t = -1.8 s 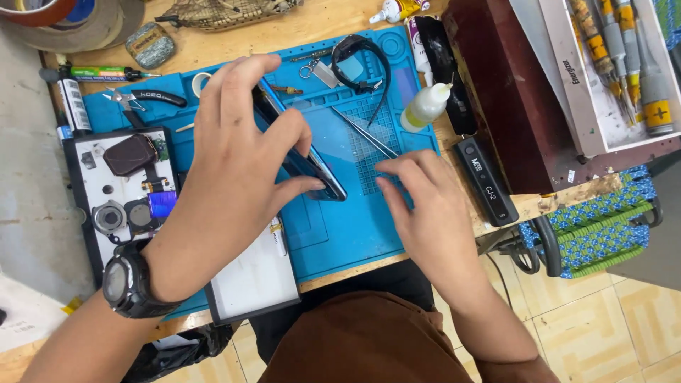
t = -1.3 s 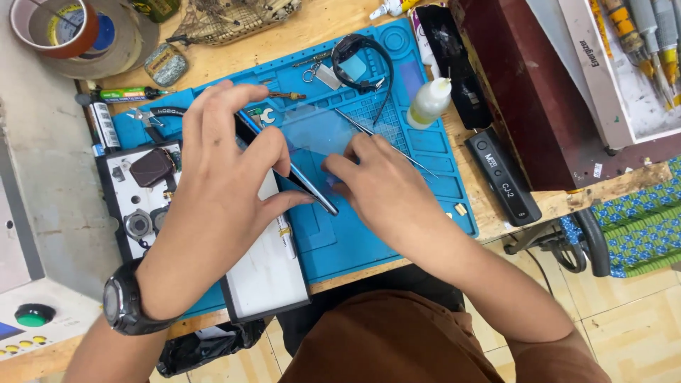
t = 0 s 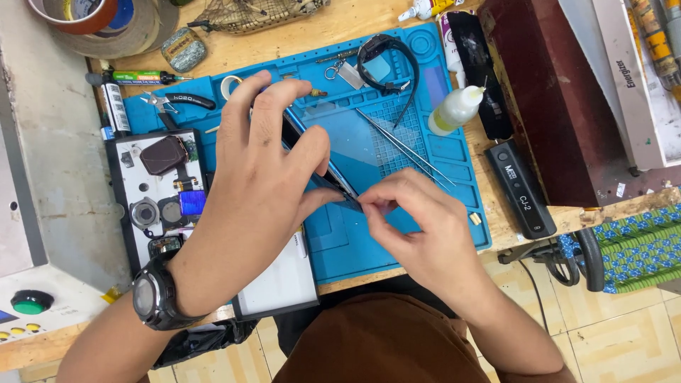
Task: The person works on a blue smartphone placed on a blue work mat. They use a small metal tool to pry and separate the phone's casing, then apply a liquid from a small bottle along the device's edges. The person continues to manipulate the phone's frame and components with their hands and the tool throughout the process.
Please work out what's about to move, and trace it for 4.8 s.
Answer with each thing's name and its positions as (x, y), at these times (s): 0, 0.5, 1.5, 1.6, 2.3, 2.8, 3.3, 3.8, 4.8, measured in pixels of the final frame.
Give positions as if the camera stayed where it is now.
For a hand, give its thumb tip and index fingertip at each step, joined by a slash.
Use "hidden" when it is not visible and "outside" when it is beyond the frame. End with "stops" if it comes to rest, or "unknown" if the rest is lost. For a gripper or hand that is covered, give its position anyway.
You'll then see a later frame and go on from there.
blue smartphone: (322, 165) (326, 167) (325, 163) (326, 163) (354, 180) (355, 168) (348, 164) stops
thin translucent pink pry card: (358, 201) (361, 204) (367, 210) (368, 209) (416, 225) (417, 208) (415, 201) (412, 200) (410, 200)
left hand: (343, 193)/(307, 165) (344, 192)/(308, 166) (340, 190)/(309, 158) (339, 188)/(309, 158) (383, 201)/(331, 183) (386, 190)/(371, 180) (348, 177)/(375, 181) (363, 175)/(379, 174) (360, 179)/(379, 171)
right hand: (367, 204)/(363, 206) (368, 209)/(368, 210) (370, 213)/(375, 215) (369, 212)/(375, 213) (409, 225)/(407, 206) (422, 212)/(429, 208) (425, 202)/(429, 203) (421, 201)/(426, 202) (416, 203)/(420, 204)

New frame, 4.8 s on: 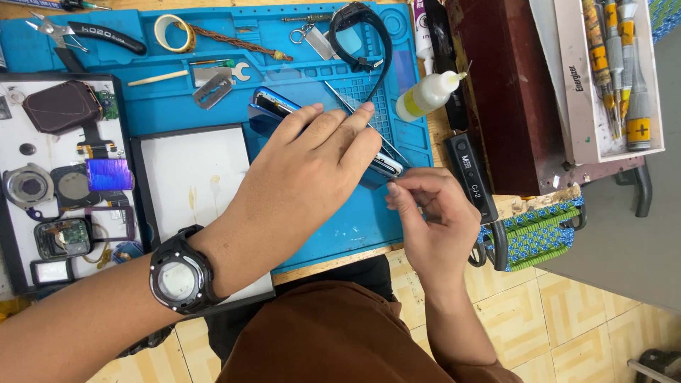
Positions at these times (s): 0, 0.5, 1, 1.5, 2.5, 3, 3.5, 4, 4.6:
blue smartphone: (326, 136) (326, 137) (323, 137) (317, 137) (313, 136) (310, 136) (298, 135) (306, 134) (308, 135)
small needle-tip squeeze bottle: (427, 96) (427, 96) (427, 96) (444, 112) (395, 246) (448, 97) (411, 64) stops
left hand: (336, 156)/(361, 147) (337, 152)/(360, 149) (315, 161)/(362, 142) (303, 176)/(362, 145) (366, 174)/(370, 164) (330, 166)/(378, 167) (333, 161)/(380, 160) stops
right hand: (392, 186)/(397, 187) (383, 187)/(394, 187) (463, 166)/(468, 155) (435, 130)/(469, 116) (382, 237)/(381, 229) (447, 100)/(468, 74) (446, 166)/(448, 146) (387, 195)/(388, 194) (381, 194)/(380, 194)

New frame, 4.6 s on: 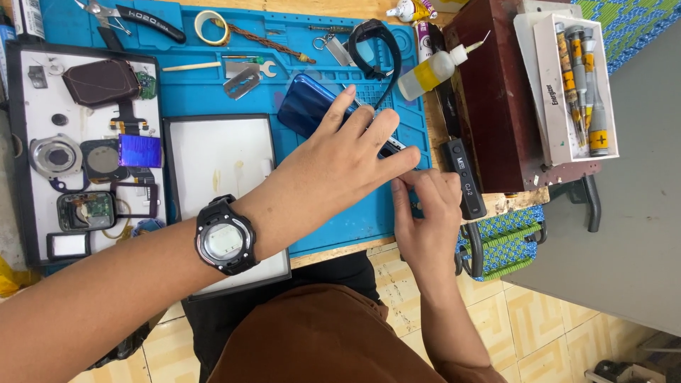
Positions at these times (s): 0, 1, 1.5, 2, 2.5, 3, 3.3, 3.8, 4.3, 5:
blue smartphone: (339, 123) (400, 151) (376, 116) (362, 94) (359, 86) (358, 85) (360, 93) (362, 87) (365, 106) (366, 96)
thin translucent pink pry card: hidden (442, 179) (421, 129) (410, 99) (403, 104) (402, 104) (398, 109) (405, 105) (398, 122) (393, 134)
left hand: (359, 150)/(400, 150) (394, 174)/(409, 126) (393, 152)/(376, 83) (391, 130)/(354, 58) (385, 125)/(347, 53) (383, 126)/(349, 51) (370, 126)/(344, 50) (381, 128)/(362, 46) (369, 137)/(350, 72) (377, 140)/(359, 85)
right hand: (397, 180)/(395, 181) (452, 178)/(449, 186) (427, 140)/(430, 147) (417, 109)/(412, 112) (410, 110)/(407, 114) (403, 115)/(400, 116) (399, 119)/(396, 118) (403, 116)/(401, 116) (398, 130)/(396, 130) (399, 143)/(389, 142)

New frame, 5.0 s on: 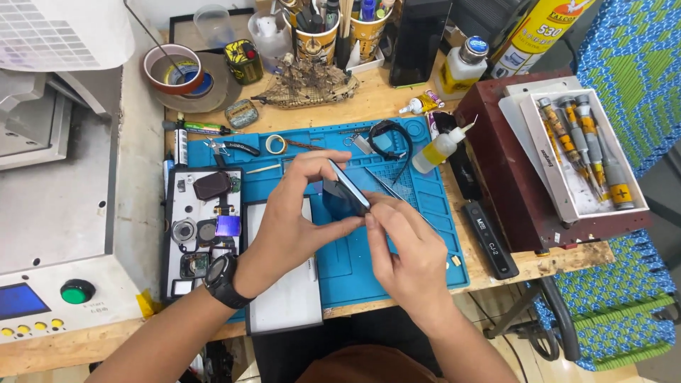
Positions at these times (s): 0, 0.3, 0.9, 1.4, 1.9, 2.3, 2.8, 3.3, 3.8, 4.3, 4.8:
blue smartphone: (345, 190) (339, 201) (341, 198) (338, 202) (337, 202) (340, 200) (338, 202) stops
thin translucent pink pry card: (368, 213) (359, 221) (364, 221) (360, 226) (359, 226) (360, 224) (358, 227) (360, 227) (360, 229) stops
left hand: (360, 217)/(335, 186) (358, 222)/(325, 198) (359, 225)/(332, 196) (357, 226)/(326, 204) (357, 225)/(326, 206) (358, 223)/(339, 205) (360, 223)/(333, 210) (359, 221)/(329, 212) (358, 222)/(331, 214) (358, 222)/(326, 223) (361, 229)/(331, 220)
right hand: (372, 218)/(366, 219) (366, 225)/(360, 223) (368, 226)/(365, 223) (367, 230)/(362, 225) (365, 230)/(361, 226) (368, 229)/(363, 226) (365, 231)/(361, 226) (367, 231)/(362, 227) (368, 232)/(362, 227) stops

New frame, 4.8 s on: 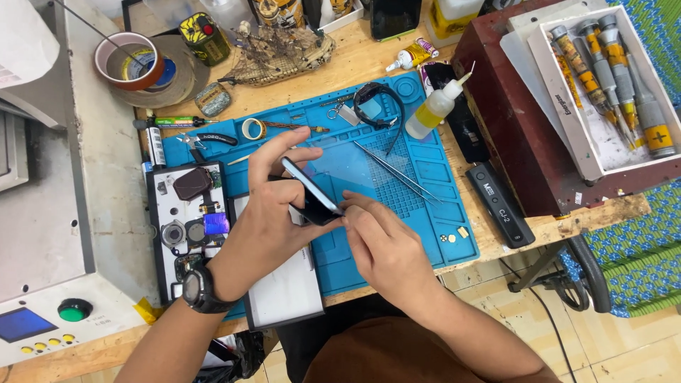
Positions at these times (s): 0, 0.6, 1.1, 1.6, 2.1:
blue smartphone: (311, 194) (301, 202) (277, 203) (304, 230) (304, 226)
thin translucent pink pry card: (343, 217) (379, 88) (312, 87) stops
left hand: (342, 215)/(303, 210) (337, 226)/(283, 219) (311, 219)/(254, 206) (312, 247)/(269, 211) (303, 250)/(268, 206)
right hand: (350, 221)/(344, 215) (391, 92)/(388, 91) (345, 80)/(337, 70) (322, 258)/(316, 183) (318, 253)/(316, 193)

